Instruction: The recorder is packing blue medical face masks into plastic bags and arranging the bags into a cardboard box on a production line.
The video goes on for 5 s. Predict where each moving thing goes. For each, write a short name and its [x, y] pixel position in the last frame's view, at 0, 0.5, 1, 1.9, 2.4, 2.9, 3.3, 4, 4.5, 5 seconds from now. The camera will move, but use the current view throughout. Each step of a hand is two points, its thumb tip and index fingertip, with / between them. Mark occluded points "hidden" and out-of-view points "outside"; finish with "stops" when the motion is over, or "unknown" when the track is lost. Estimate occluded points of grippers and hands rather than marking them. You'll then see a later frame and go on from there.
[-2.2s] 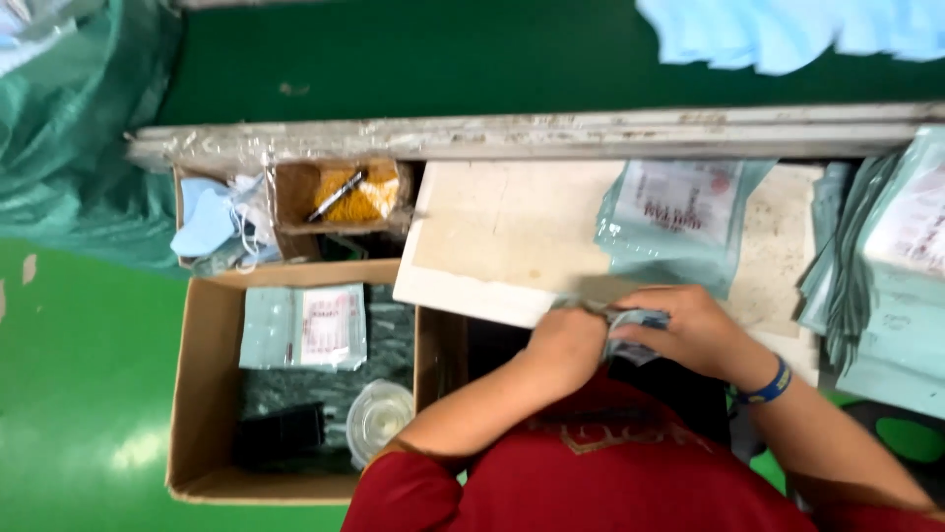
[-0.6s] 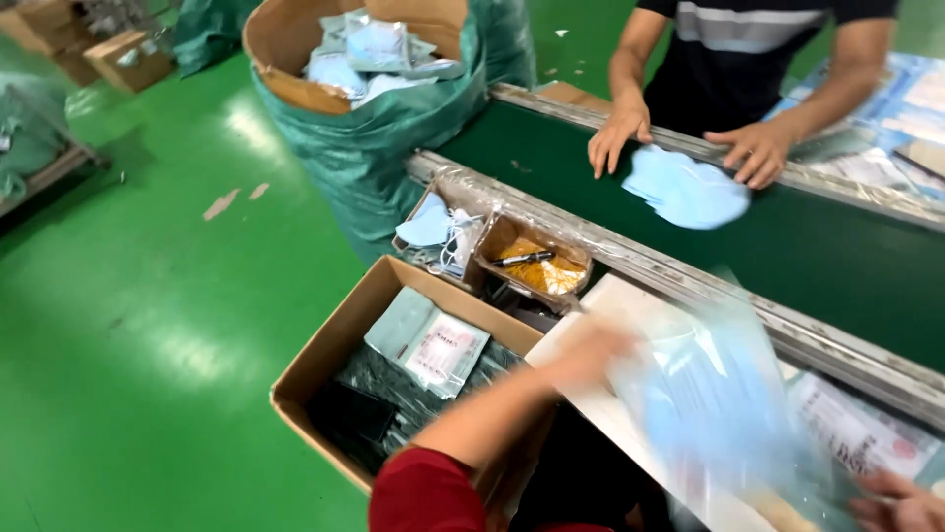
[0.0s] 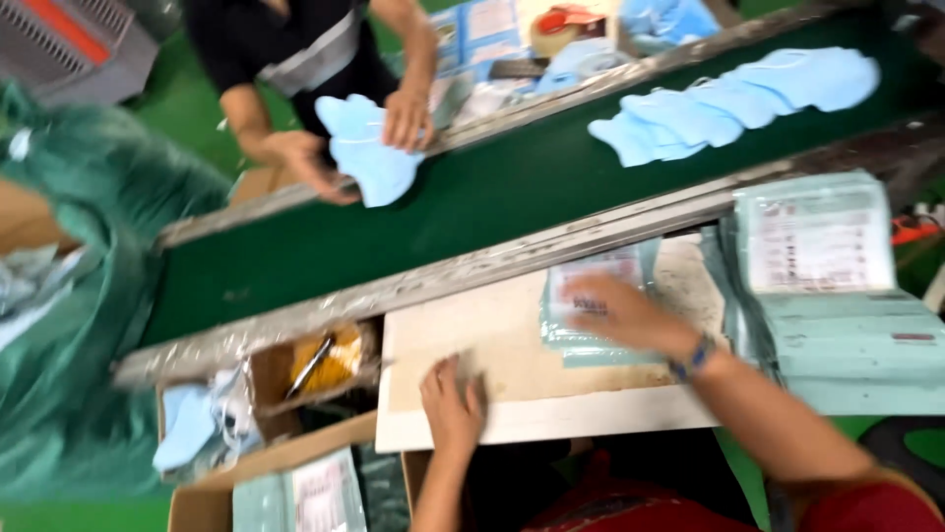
stack of blue face masks: [667, 124] [651, 136] [520, 170] [488, 359] [524, 403] [528, 372] [513, 389] [561, 383] [556, 345] [593, 436]
printed plastic mask bag: [602, 300] [602, 300] [602, 300] [602, 300] [602, 300] [602, 300] [609, 306] [594, 329] [600, 337] [601, 421]
left hand: [472, 380]/[457, 357] [490, 403]/[480, 389] [472, 211]/[448, 212] [508, 389]/[482, 336] [534, 402]/[512, 364] [537, 419]/[517, 365] [529, 412]/[527, 369] [564, 387]/[572, 359] [561, 360]/[570, 346] [583, 429]/[580, 412]
right hand: [571, 317]/[562, 292] [658, 142]/[694, 134] [554, 172]/[574, 162] [538, 392]/[515, 345] [556, 397]/[552, 364] [552, 420]/[541, 395] [621, 350]/[618, 340] [601, 322]/[586, 323] [557, 383]/[550, 344] [592, 425]/[586, 400]

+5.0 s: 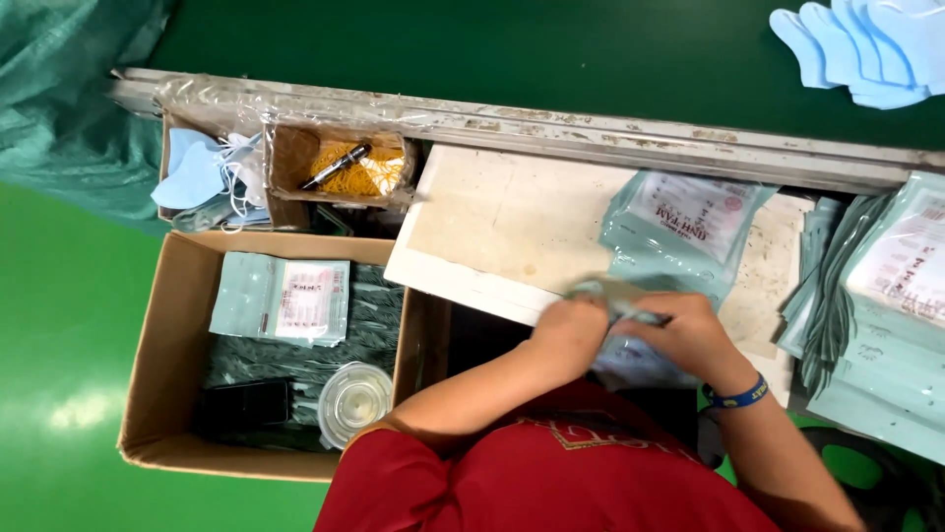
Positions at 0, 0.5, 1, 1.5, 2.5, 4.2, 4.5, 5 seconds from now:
printed plastic mask bag: [641, 340] [643, 343] [653, 345] [660, 349] hidden hidden hidden hidden
stack of blue face masks: [867, 49] [867, 49] [867, 49] [867, 49] [867, 49] [580, 276] [590, 263] [601, 285]
left hand: [599, 334]/[601, 318] [619, 326]/[616, 313] [611, 322]/[601, 314] [637, 322]/[630, 313] [339, 113]/[337, 111] [591, 285]/[585, 210] [589, 287]/[581, 253] [571, 288]/[579, 249]
right hand: [622, 338]/[625, 312] [642, 322]/[646, 317] [684, 317]/[679, 306] [669, 322]/[665, 312] [789, 196]/[785, 186] [592, 359]/[594, 296] [616, 283]/[617, 248] [604, 290]/[615, 266]

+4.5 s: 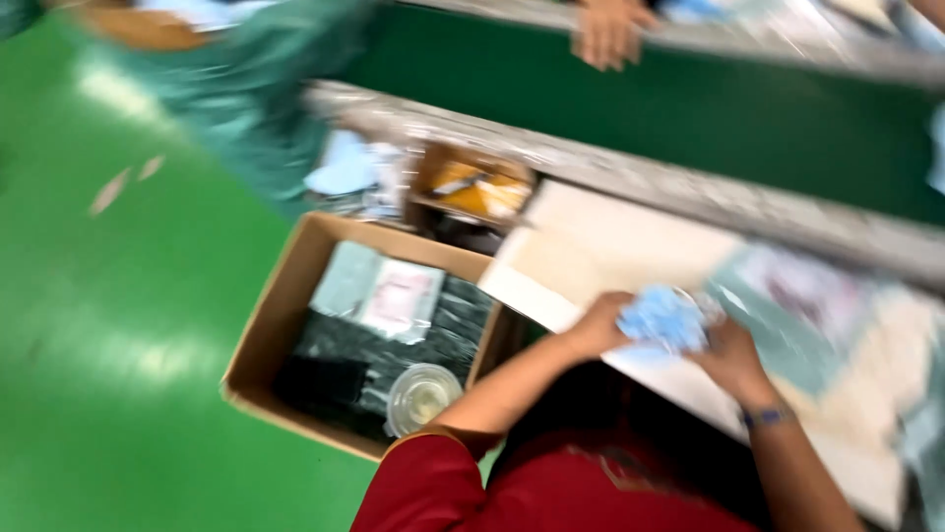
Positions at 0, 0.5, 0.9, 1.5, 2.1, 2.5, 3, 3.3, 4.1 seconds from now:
stack of blue face masks: [663, 321] [679, 341] [730, 342] [681, 301] [711, 337] [685, 382] [703, 395] [715, 362] [691, 302]
printed plastic mask bag: [790, 307] [790, 307] [790, 307] [790, 307] [790, 307] [778, 289] [781, 286] [768, 287] [745, 292]
left hand: [653, 345]/[652, 310] [634, 341]/[652, 305] [637, 373]/[650, 307] [605, 304]/[607, 304] [638, 357]/[645, 326] [653, 379]/[688, 359] [715, 386]/[739, 364] [705, 344]/[718, 333] [679, 300]/[691, 287]
right hand: [681, 350]/[690, 316] [668, 352]/[684, 332] [663, 359]/[660, 337] [666, 403]/[687, 324] [707, 379]/[720, 335] [740, 335]/[744, 330] [753, 293]/[750, 284] [766, 314]/[753, 307] [676, 335]/[689, 289]

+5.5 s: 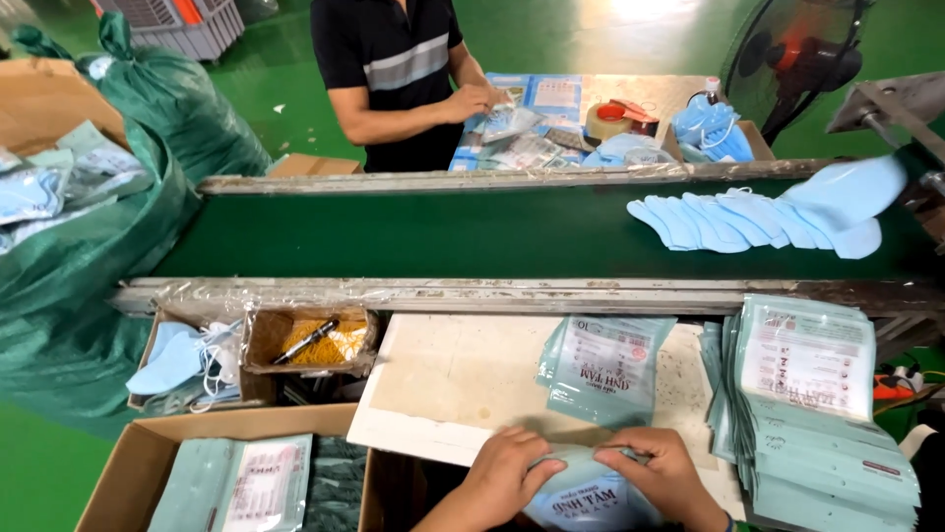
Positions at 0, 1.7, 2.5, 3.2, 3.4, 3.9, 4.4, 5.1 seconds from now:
stack of blue face masks: [716, 222] [716, 222] [675, 225] [685, 212] [684, 211] [550, 238] [489, 371] [485, 405]
right hand: [601, 461]/[600, 458] [611, 429]/[609, 430] [696, 239]/[737, 237] [647, 240]/[675, 248] [651, 234]/[661, 240] [626, 233]/[598, 242] [533, 430]/[528, 375] [517, 440]/[515, 398]

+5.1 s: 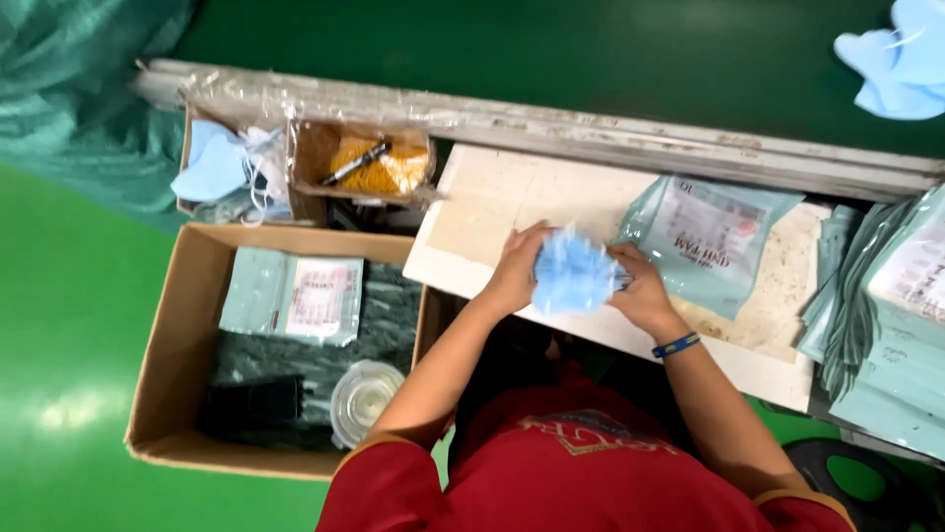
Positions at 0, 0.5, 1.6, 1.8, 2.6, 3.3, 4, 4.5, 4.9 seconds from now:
stack of blue face masks: [574, 273] [589, 299] [636, 279] [623, 301] [651, 378] [631, 309] [632, 265] [660, 330] [655, 370]
printed plastic mask bag: [709, 239] [709, 239] [709, 239] [709, 239] [716, 237] [694, 278] [700, 251] [671, 334] [665, 350]
left hand: [559, 279]/[564, 234] [572, 299]/[573, 252] [605, 339]/[608, 257] [599, 331]/[602, 296] [645, 379]/[640, 345] [614, 315]/[620, 301] [610, 297]/[614, 283] [638, 358]/[655, 342] [643, 327]/[637, 283]
right hand: [586, 295]/[590, 252] [604, 301]/[605, 270] [601, 318]/[600, 284] [600, 340]/[598, 306] [691, 306]/[694, 301] [680, 276]/[664, 266] [624, 305]/[630, 256] [623, 356]/[636, 316] [665, 331]/[660, 314]

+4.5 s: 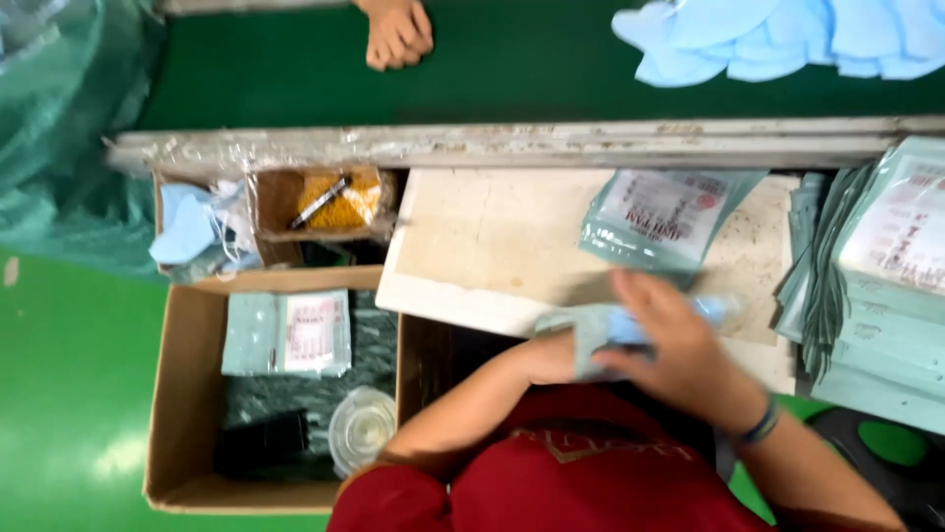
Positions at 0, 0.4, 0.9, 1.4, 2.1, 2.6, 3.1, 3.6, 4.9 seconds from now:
stack of blue face masks: [635, 325] [630, 366] [632, 370] [645, 351] [638, 353] [649, 351] hidden hidden hidden
printed plastic mask bag: [635, 331] [624, 348] [626, 358] [639, 343] [621, 345] [636, 354] hidden hidden hidden
left hand: [623, 354]/[638, 336] [610, 327]/[599, 284] [607, 344]/[601, 317] [600, 337]/[587, 333] [616, 330]/[607, 325] [628, 327]/[623, 308] [196, 140]/[166, 116] [480, 231]/[475, 216] [486, 263]/[480, 248]
right hand: [594, 357]/[600, 317] [640, 326]/[635, 309] [657, 333]/[650, 321] [693, 331]/[686, 318] [670, 332]/[664, 316] [681, 291]/[681, 289] [705, 222]/[693, 233] [639, 263]/[644, 263] [752, 57]/[769, 47]

